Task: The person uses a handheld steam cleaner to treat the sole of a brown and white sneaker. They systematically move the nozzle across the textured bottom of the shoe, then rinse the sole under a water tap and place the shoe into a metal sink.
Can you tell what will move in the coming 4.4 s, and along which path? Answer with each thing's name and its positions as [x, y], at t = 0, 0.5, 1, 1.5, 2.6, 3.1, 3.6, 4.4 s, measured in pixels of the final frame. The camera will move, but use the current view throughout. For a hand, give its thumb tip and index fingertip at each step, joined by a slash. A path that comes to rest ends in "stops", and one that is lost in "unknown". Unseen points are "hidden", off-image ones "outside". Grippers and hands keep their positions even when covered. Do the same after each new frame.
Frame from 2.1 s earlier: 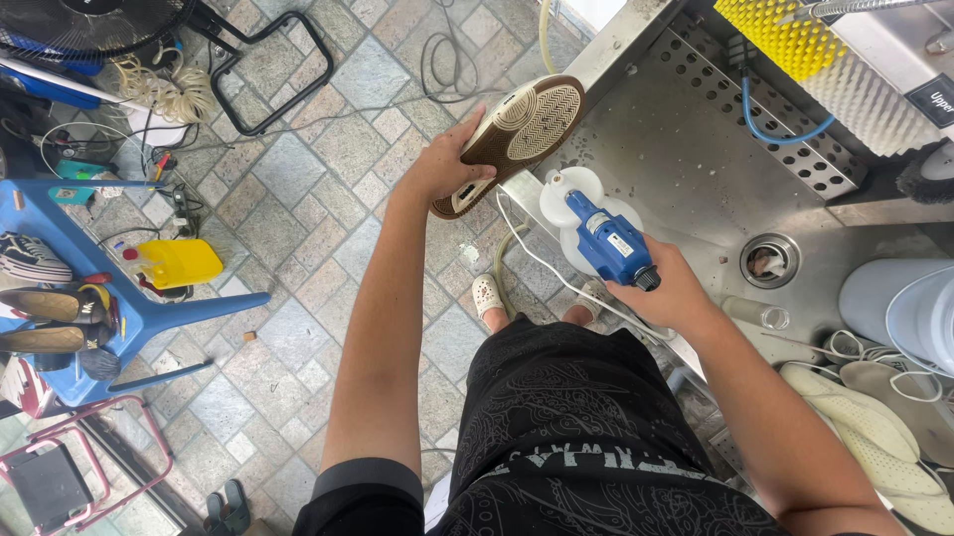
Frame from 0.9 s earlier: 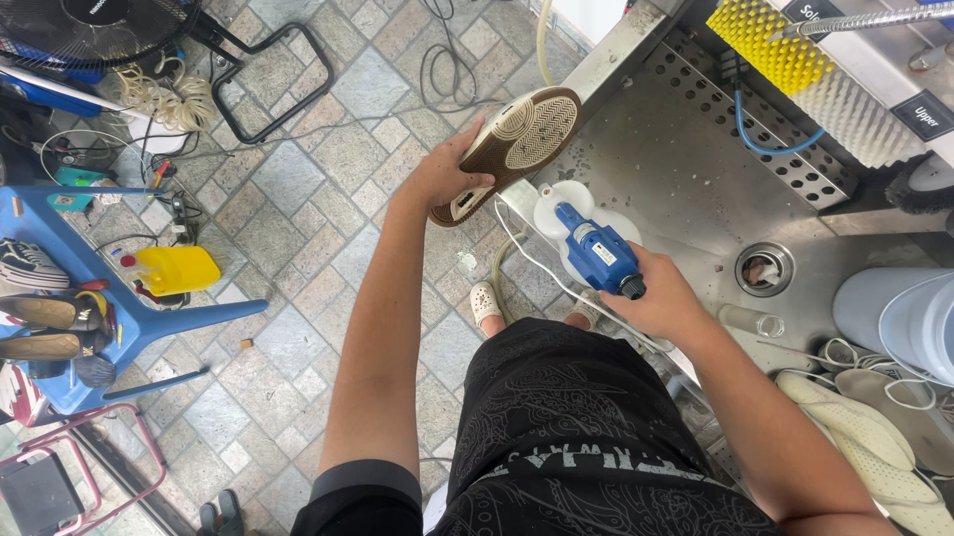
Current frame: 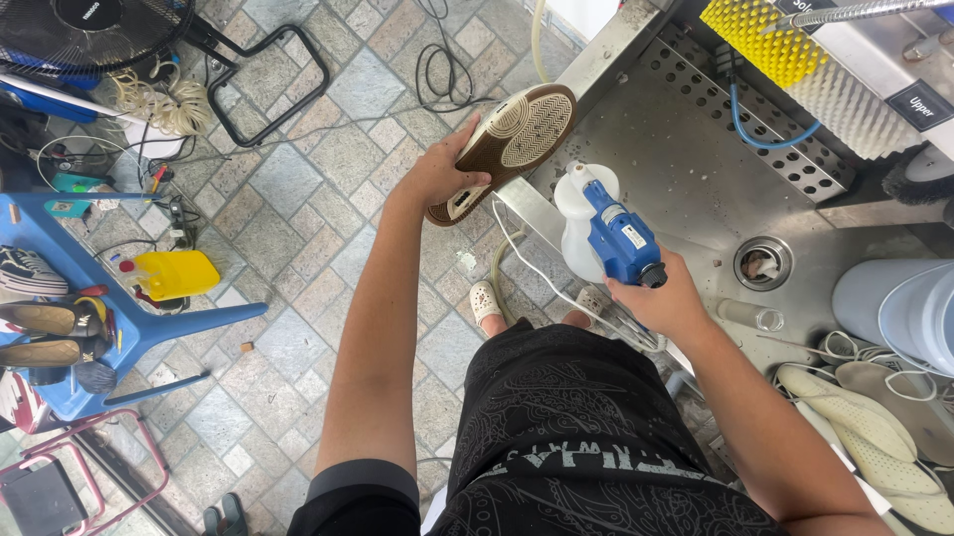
blue and white handheld steam cleaner: [616, 238] [607, 241] [614, 244] [606, 237] [615, 232] [600, 239] [596, 241] [617, 235]

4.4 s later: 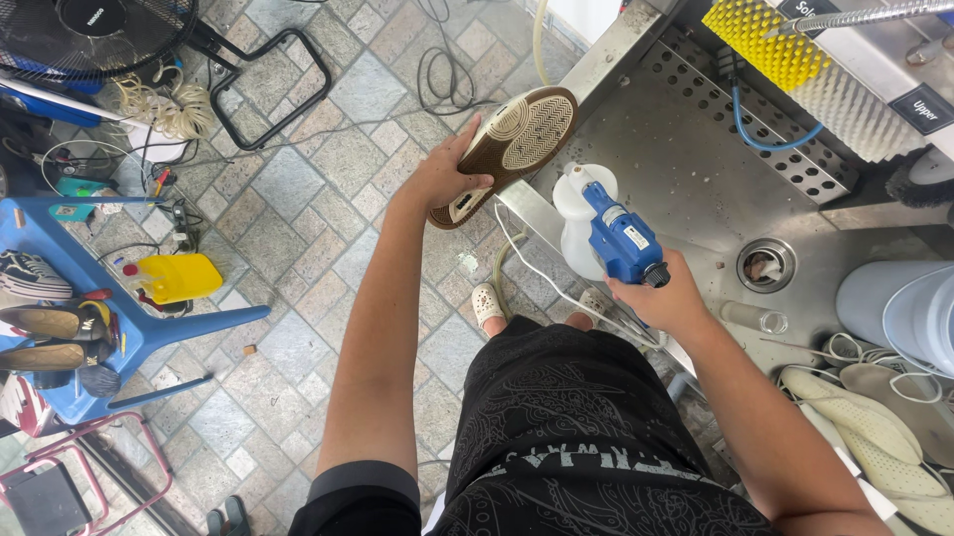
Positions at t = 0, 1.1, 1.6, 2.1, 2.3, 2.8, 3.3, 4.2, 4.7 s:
blue and white handheld steam cleaner: [617, 238] [604, 240] [625, 243] [621, 238] [625, 235] [615, 239] [622, 229] [627, 246] [618, 262]
right hand: [607, 282]/[610, 269] [605, 285]/[614, 250] [619, 287]/[624, 275] [612, 282]/[618, 268] [613, 278]/[617, 272] [607, 279]/[613, 258] [610, 273]/[615, 264] [609, 289]/[616, 282] [612, 307]/[619, 288]

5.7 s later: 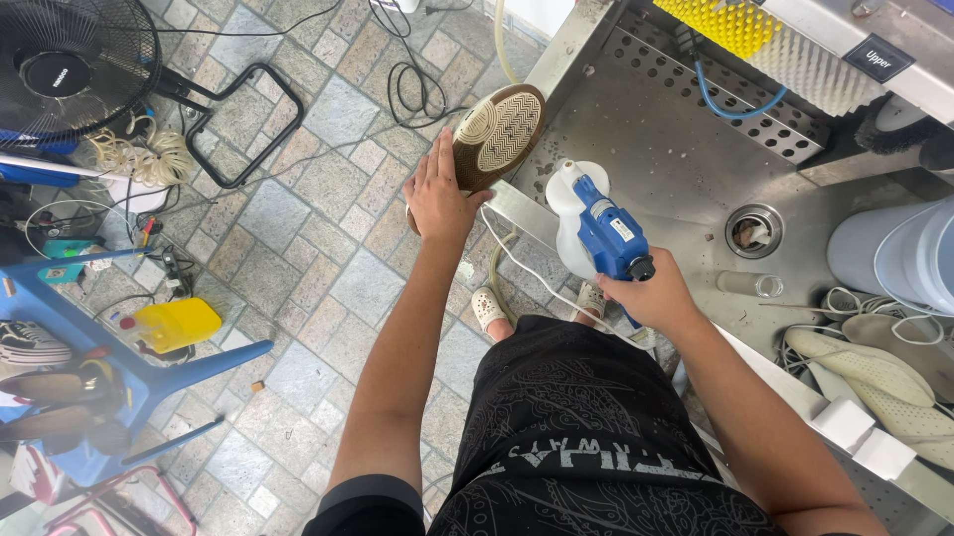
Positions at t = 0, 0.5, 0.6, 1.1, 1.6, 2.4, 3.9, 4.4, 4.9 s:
blue and white handheld steam cleaner: [604, 232] [604, 228] [601, 233] [597, 230] [580, 239] [573, 240] [582, 233] [579, 234] [592, 216]

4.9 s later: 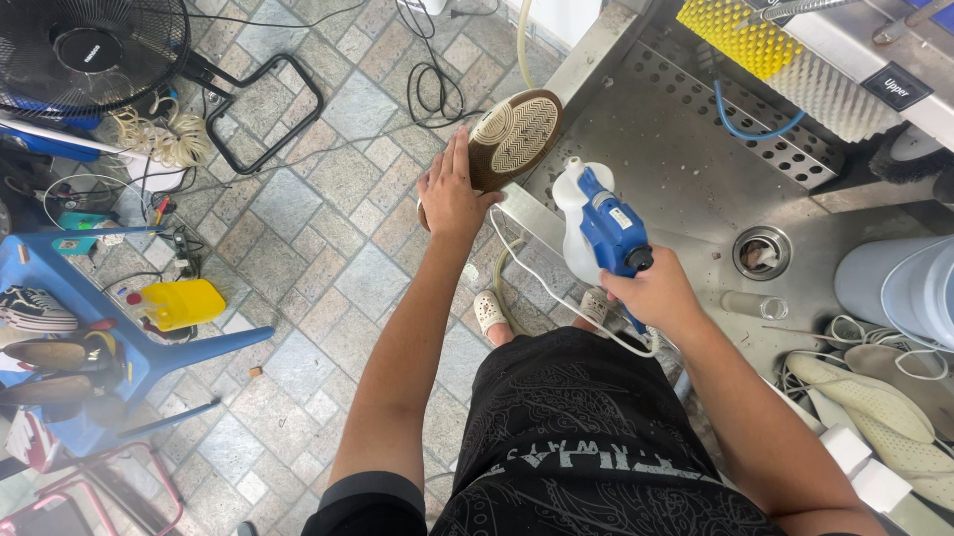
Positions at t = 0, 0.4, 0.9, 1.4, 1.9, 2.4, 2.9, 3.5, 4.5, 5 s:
blue and white handheld steam cleaner: [605, 225] [606, 235] [609, 238] [601, 242] [605, 233] [607, 229] [603, 224] [634, 244] [621, 241] [620, 241]
left hand: [504, 205]/[458, 129] [503, 204]/[458, 130] [494, 203]/[455, 129] [482, 202]/[451, 127] [487, 204]/[452, 129] stops
right hand: [605, 277]/[610, 272] [611, 283]/[615, 267] [612, 285]/[616, 274] [603, 291]/[608, 275] [606, 283]/[610, 275] [607, 280]/[612, 274] [603, 275]/[607, 272] [623, 290]/[628, 293] [621, 291]/[626, 282] [621, 290]/[628, 281]

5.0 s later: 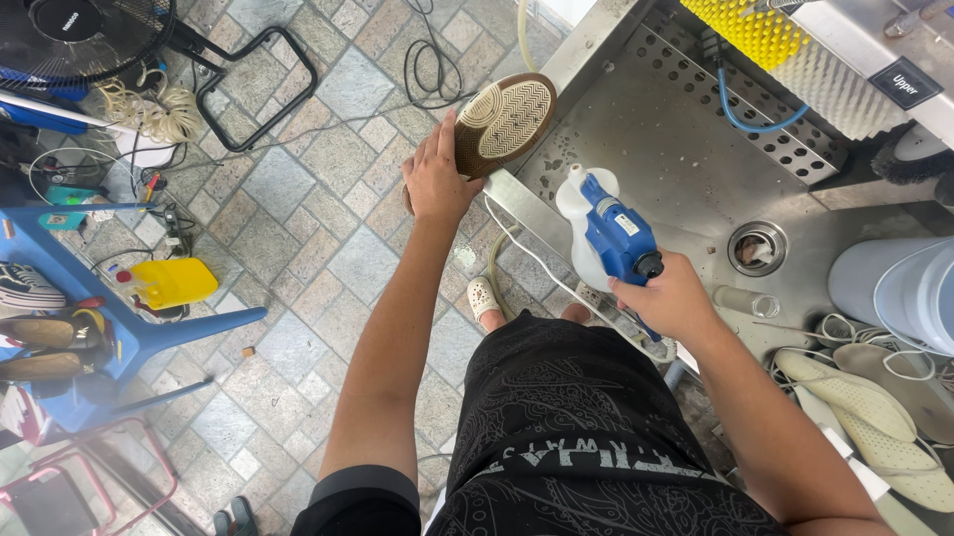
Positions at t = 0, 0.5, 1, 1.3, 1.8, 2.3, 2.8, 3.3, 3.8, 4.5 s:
blue and white handheld steam cleaner: [613, 234] [598, 242] [594, 240] [602, 230] [588, 243] [603, 223] [600, 225] [610, 220] [615, 218] [617, 216]

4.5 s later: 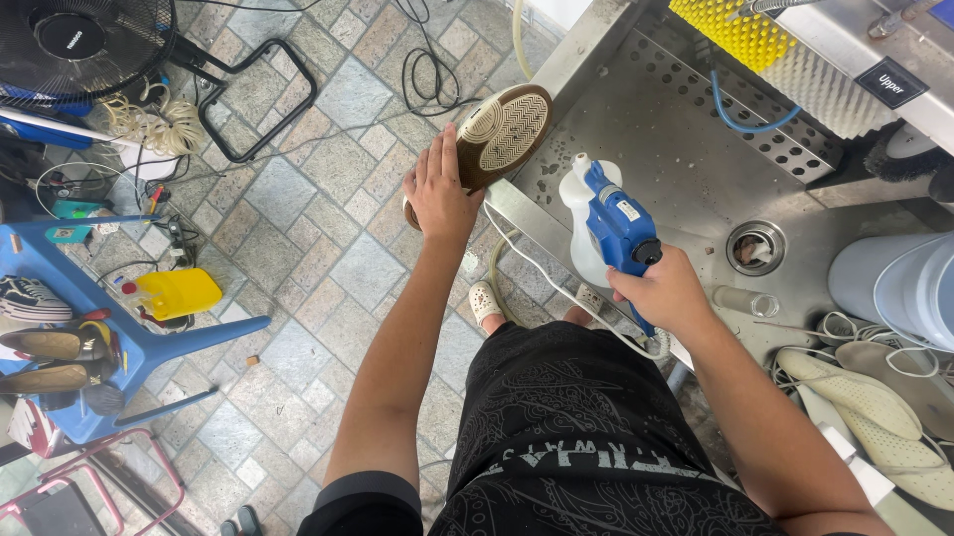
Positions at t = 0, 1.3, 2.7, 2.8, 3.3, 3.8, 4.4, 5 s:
blue and white handheld steam cleaner: [614, 222] [610, 232] [603, 232] [605, 229] [590, 236] stops

